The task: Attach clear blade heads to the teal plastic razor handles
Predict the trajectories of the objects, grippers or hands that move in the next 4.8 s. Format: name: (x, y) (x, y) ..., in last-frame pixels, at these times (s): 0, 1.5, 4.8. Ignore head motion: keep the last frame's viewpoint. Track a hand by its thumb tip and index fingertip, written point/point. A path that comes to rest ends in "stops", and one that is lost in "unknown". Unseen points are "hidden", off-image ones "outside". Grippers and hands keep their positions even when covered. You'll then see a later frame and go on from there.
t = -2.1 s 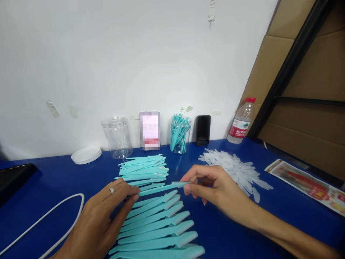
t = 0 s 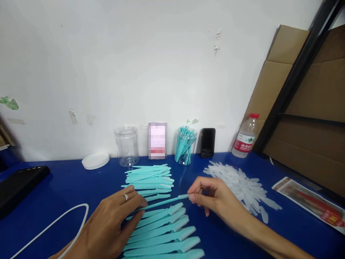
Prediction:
teal razor handle: (159, 204) (157, 213) (158, 216)
clear blade head: (184, 196) (180, 205) (179, 208)
left hand: (142, 210)/(147, 212) (138, 213)/(143, 219) unknown
right hand: (186, 199)/(190, 200) (182, 206)/(183, 206) (190, 189)/(187, 187)

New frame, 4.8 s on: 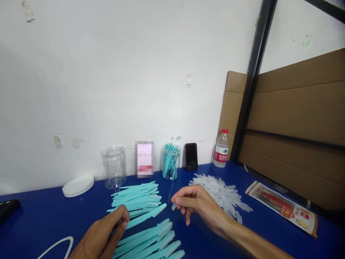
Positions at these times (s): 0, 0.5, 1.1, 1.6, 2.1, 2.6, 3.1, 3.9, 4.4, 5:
teal razor handle: hidden hidden (143, 233) (145, 229) (147, 227) (146, 234) (145, 234) (143, 236) stops
clear blade head: (175, 206) (171, 210) (163, 225) (169, 219) (172, 217) (169, 225) (169, 225) (167, 227) stops
right hand: (174, 202)/(171, 202) (170, 210)/(173, 207) (164, 225)/(169, 223) (170, 220)/(172, 219) (171, 223)/(171, 220) (174, 232)/(172, 229) (174, 233)/(171, 230) (177, 231)/(176, 235) (178, 235)/(175, 237) (178, 233)/(175, 239)

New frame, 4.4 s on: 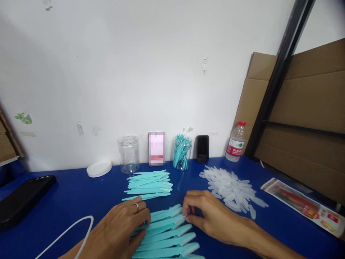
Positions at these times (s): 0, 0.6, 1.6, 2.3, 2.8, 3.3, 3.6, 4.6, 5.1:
teal razor handle: (147, 196) (147, 196) (147, 196) (147, 196) (149, 197) (155, 199) stops
clear blade head: hidden hidden hidden hidden (196, 186) (185, 186) (188, 191) (191, 191) (189, 192)
left hand: (143, 226)/(147, 234) (142, 228)/(144, 235) (141, 203)/(146, 198) (138, 197)/(137, 199) (139, 195)/(137, 199) (149, 203)/(146, 211) (148, 203)/(146, 209) (149, 204)/(148, 206) (149, 206)/(149, 198)
right hand: (190, 219)/(187, 220) (190, 217)/(186, 222) (196, 183)/(194, 182) (213, 192)/(210, 194) (196, 187)/(193, 185) (188, 187)/(188, 187) (189, 190)/(188, 184) (187, 194)/(185, 188) (185, 196)/(181, 190)

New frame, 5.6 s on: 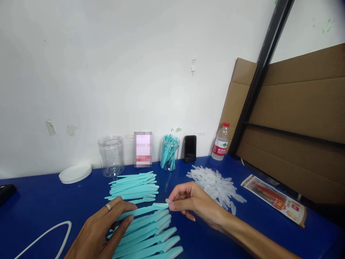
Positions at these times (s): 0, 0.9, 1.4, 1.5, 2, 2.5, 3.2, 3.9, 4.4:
teal razor handle: (141, 211) (144, 219) (143, 217) (143, 218) (143, 221) (146, 220) (143, 220) (143, 219) (141, 220)
clear blade head: (169, 203) (164, 212) (165, 209) (165, 211) (163, 214) (168, 211) (164, 213) stops
left hand: (132, 219)/(133, 207) (138, 226)/(142, 216) (137, 227)/(145, 215) (136, 225)/(143, 216) (133, 237)/(138, 238) (135, 225)/(141, 221) (134, 239)/(132, 257) (132, 240)/(133, 253) (120, 205)/(125, 199)
right hand: (167, 208)/(169, 207) (164, 217)/(167, 215) (163, 214)/(165, 211) (165, 216)/(167, 214) (171, 225)/(171, 227) (171, 214)/(168, 214) (174, 227)/(171, 229) (177, 223)/(175, 226) (203, 186)/(200, 185)

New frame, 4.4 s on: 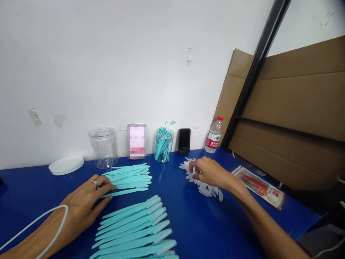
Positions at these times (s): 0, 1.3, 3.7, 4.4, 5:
teal razor handle: (125, 191) (132, 195) (162, 171) (139, 195) (138, 200)
clear blade head: hidden (168, 177) (177, 174) (162, 189) (158, 197)
left hand: (112, 195)/(117, 189) (120, 200)/(119, 205) unknown
right hand: (194, 176)/(190, 175) (167, 173)/(164, 178) (177, 177)/(178, 182) (158, 191)/(160, 193) (167, 199)/(158, 202)

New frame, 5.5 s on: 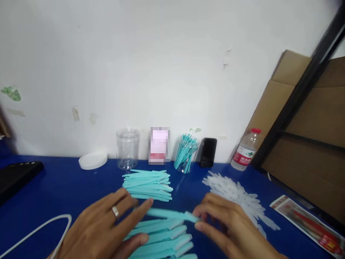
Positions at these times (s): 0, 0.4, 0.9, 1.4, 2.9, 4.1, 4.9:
teal razor handle: (169, 214) outside (167, 228) (163, 237) outside outside hidden
clear blade head: (193, 218) outside (193, 230) (188, 231) outside outside hidden
left hand: (139, 226)/(148, 196) (133, 201)/(138, 199) (143, 223)/(153, 222) (151, 242)/(154, 251) (135, 207)/(145, 197) (137, 205)/(142, 204) (136, 204)/(144, 198)
right hand: (198, 222)/(194, 223) outside (199, 235)/(194, 237) (201, 230)/(202, 245) outside (194, 258)/outside (231, 197)/(232, 201)

